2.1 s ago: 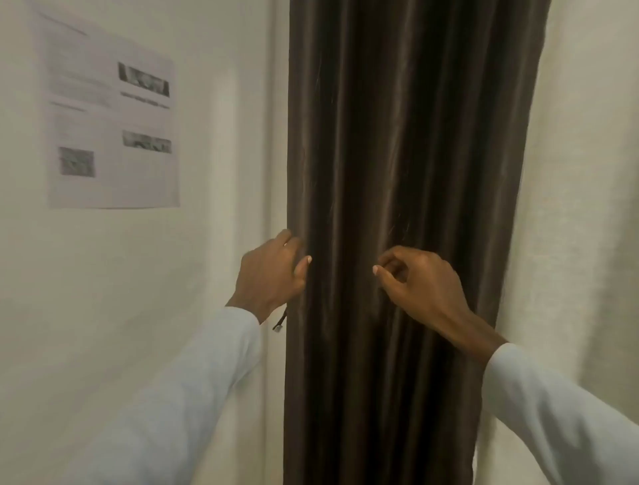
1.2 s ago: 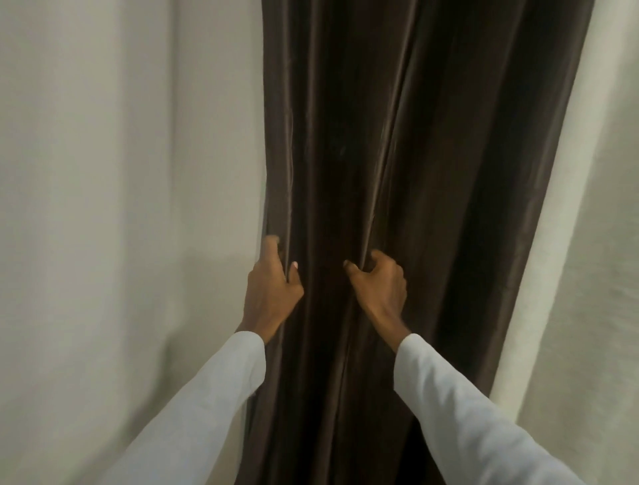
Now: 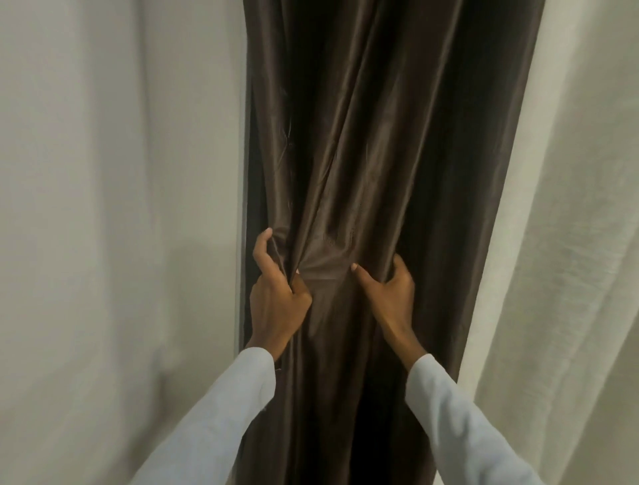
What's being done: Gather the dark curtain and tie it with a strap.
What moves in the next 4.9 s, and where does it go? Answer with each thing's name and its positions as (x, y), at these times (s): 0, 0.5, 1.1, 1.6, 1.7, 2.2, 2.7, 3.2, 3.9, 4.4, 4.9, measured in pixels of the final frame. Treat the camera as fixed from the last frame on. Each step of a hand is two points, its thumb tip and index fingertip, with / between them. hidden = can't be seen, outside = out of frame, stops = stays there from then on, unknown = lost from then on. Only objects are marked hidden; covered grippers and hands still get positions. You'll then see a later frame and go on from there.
dark brown curtain: (369, 240) (371, 237) (360, 241) (331, 241) (325, 246) (326, 251) (316, 256) (312, 261) (317, 270) stops
dark brown strap: hidden hidden hidden hidden hidden hidden hidden (339, 317) (353, 324) (352, 334) (370, 342)
left hand: (301, 270)/(271, 232) (338, 272)/(317, 272) (317, 283)/(298, 251) (338, 286)/(318, 286) (322, 285)/(307, 287) (316, 288)/(306, 281) (333, 298)/(320, 286) (323, 295)/(317, 288) (329, 299)/(326, 291) (328, 302)/(310, 304) (325, 303)/(295, 317)
right hand: (353, 265)/(373, 253) (298, 298)/(298, 300) (390, 268)/(398, 261) (299, 323)/(299, 313) (293, 333)/(292, 323) (346, 311)/(336, 305) (320, 330)/(304, 322) (334, 331)/(333, 310) (343, 332)/(337, 324) (346, 330)/(338, 331) (353, 331)/(358, 336)

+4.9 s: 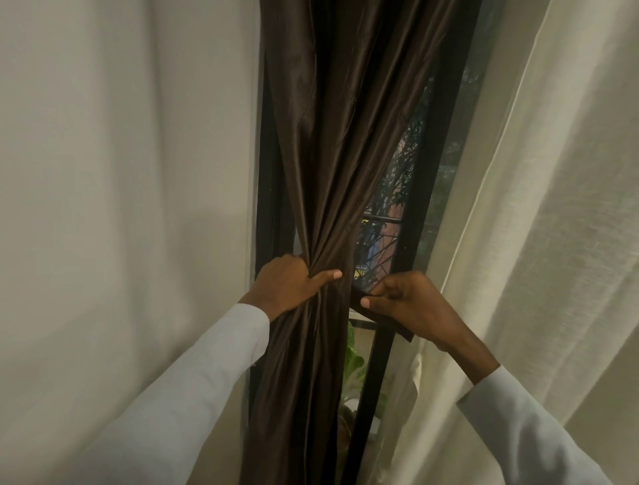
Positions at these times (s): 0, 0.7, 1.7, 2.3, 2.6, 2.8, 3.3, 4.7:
dark brown strap: (379, 312) (312, 289) (318, 275) (327, 287) (332, 286) (333, 288) (333, 293) (331, 297)
left hand: (336, 273)/(305, 285) (315, 279)/(319, 277) (305, 264)/(310, 274) (313, 272)/(310, 274) (308, 276)/(309, 276) (315, 275)/(315, 272) (317, 273)/(326, 273) (338, 273)/(344, 269)
right hand: (362, 301)/(368, 305) (294, 273)/(297, 274) (314, 302)/(317, 291) (355, 307)/(351, 302) (369, 291)/(359, 289) (360, 290)/(348, 288) (352, 287)/(343, 284) (346, 279)/(333, 275)

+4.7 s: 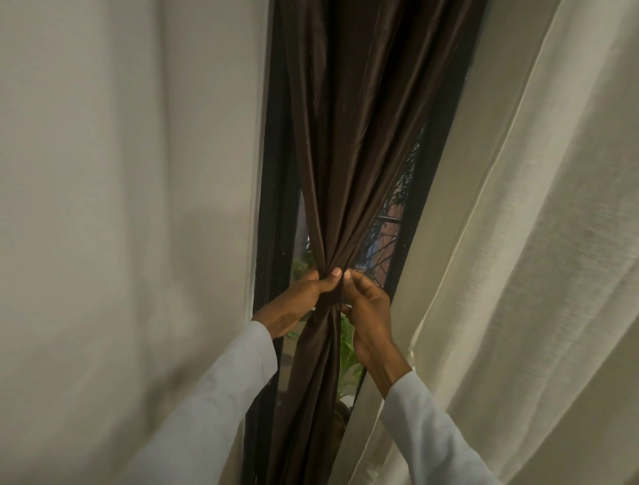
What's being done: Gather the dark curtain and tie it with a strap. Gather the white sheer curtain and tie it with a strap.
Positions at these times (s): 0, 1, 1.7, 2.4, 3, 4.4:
dark brown curtain: (332, 240) (329, 225) stops
dark brown strap: (332, 293) (322, 261) stops
white sheer curtain: (519, 250) (519, 250) outside outside outside outside
left hand: (340, 269)/(345, 265) (333, 250)/(296, 234) (451, 331)/(452, 318) (462, 323)/(448, 316) (494, 354)/(497, 333) (529, 371)/(511, 354)
right hand: (347, 275)/(335, 271) (425, 338)/(420, 329) (454, 306)/(493, 288) (529, 330)/(528, 329) (509, 341)/(507, 335) (565, 363)/(580, 391)

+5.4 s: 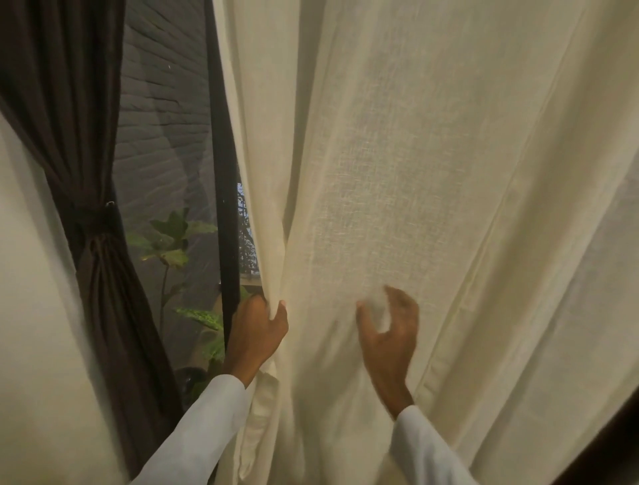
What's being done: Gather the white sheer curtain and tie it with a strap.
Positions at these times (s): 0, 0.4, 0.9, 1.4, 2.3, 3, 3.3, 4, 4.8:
white sheer curtain: (359, 245) (350, 236) (356, 237) (357, 238) (312, 246) (325, 250) (323, 253) (323, 255) (333, 260)
white fabric strap: (260, 420) (260, 420) (260, 420) (260, 420) (260, 420) (260, 420) (260, 420) (298, 367) (357, 335)
left hand: (285, 300)/(279, 302) (290, 298)/(281, 301) (321, 294)/(305, 296) (293, 285)/(289, 290) (316, 290)/(309, 279) (312, 280)/(306, 278) (309, 278)/(306, 279) (309, 279)/(306, 279) (326, 302)/(314, 294)
right hand: (366, 302)/(395, 286) (384, 270)/(398, 264) (309, 313)/(311, 321) (375, 308)/(398, 292) (321, 283)/(302, 283) (314, 343)/(309, 338) (281, 367)/(290, 342) (282, 361)/(292, 363) (375, 320)/(379, 321)

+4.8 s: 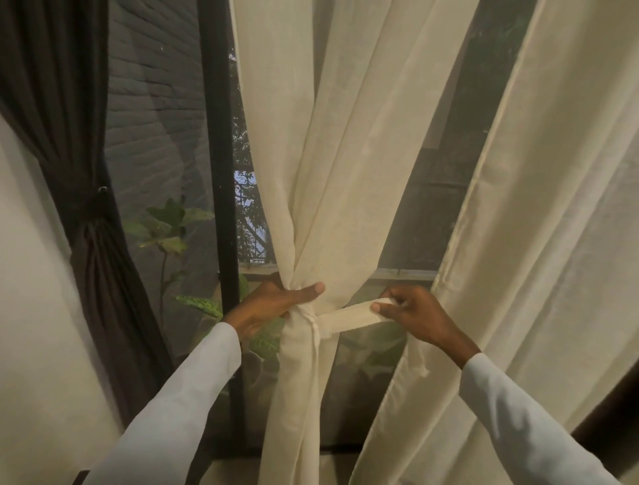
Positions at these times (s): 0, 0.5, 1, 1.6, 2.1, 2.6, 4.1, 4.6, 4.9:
white sheer curtain: (329, 245) (335, 241) (320, 240) (315, 243) (308, 235) (316, 234) (332, 234) (328, 235) (320, 234)
white fabric strap: (351, 317) (323, 341) (252, 373) (252, 373) (290, 360) (325, 326) (319, 319) (315, 315) (303, 326)
left hand: (322, 287)/(311, 280) (346, 314)/(327, 293) (327, 305)/(304, 284) (324, 294)/(301, 280) (316, 287)/(298, 288) (321, 285)/(309, 280) (337, 296)/(318, 275) (328, 287)/(305, 278) (325, 279)/(306, 277)
right hand: (372, 305)/(375, 306) (344, 295)/(339, 272) (314, 307)/(310, 293) (257, 349)/(277, 331) (292, 357)/(279, 355) (320, 320)/(322, 301) (318, 292)/(311, 287) (324, 295)/(317, 293) (273, 336)/(301, 318)

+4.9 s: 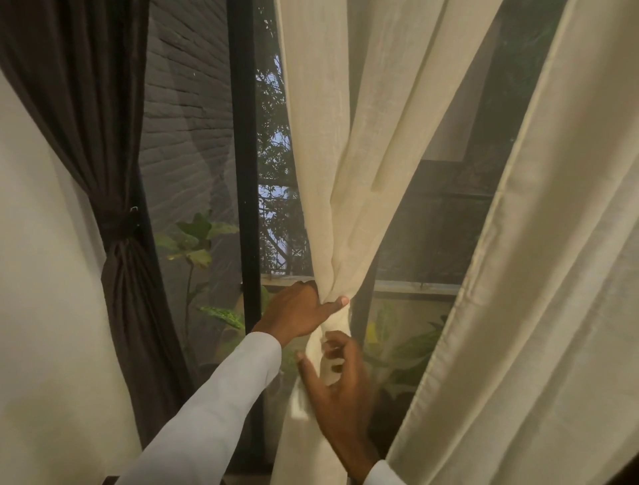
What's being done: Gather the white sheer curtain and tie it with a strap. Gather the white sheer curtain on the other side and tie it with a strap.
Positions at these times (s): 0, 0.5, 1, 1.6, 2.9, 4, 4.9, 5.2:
white sheer curtain: (341, 250) (331, 247) (332, 251) (334, 257) (335, 253) (324, 245) (332, 220) (332, 220)
white fabric strap: (324, 345) (323, 358) (296, 358) (335, 337) (330, 334) (322, 326) (330, 284) (330, 284)
left hand: (347, 297)/(327, 294) (336, 290)/(322, 292) (340, 289)/(328, 286) (340, 294)/(331, 292) (350, 322)/(337, 300) (344, 344)/(331, 317) (477, 334)/(470, 308) (537, 299)/(529, 282)
right hand: (294, 355)/(323, 336) (308, 360)/(312, 352) (284, 395)/(290, 366) (351, 338)/(352, 335) (348, 322)/(356, 322) (335, 347)/(333, 322) (557, 350)/(549, 352) (571, 313)/(560, 315)

